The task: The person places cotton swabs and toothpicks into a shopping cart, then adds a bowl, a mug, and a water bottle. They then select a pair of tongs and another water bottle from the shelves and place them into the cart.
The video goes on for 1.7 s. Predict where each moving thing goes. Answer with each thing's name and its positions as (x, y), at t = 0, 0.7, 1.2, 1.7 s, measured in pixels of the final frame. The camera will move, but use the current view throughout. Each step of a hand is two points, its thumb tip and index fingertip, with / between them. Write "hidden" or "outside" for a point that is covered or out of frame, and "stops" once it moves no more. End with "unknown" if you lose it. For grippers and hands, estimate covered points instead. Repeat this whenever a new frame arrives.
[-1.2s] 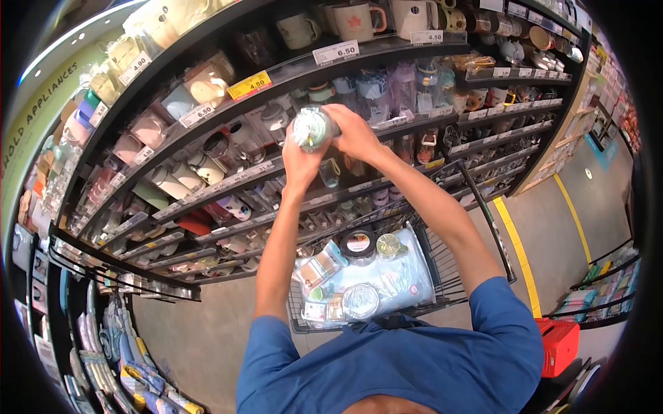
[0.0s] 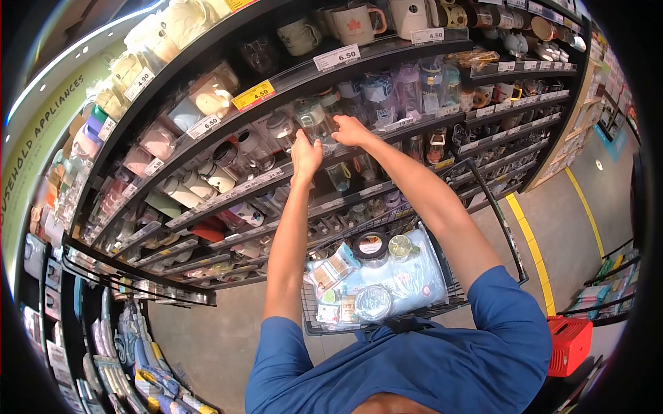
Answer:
left hand: (320, 139)/(304, 131) (319, 145)/(301, 130) (363, 283)/(363, 281) (403, 307)/(403, 296)
right hand: (333, 136)/(336, 121) (336, 140)/(331, 123) (421, 256)/(420, 251) (417, 302)/(416, 297)

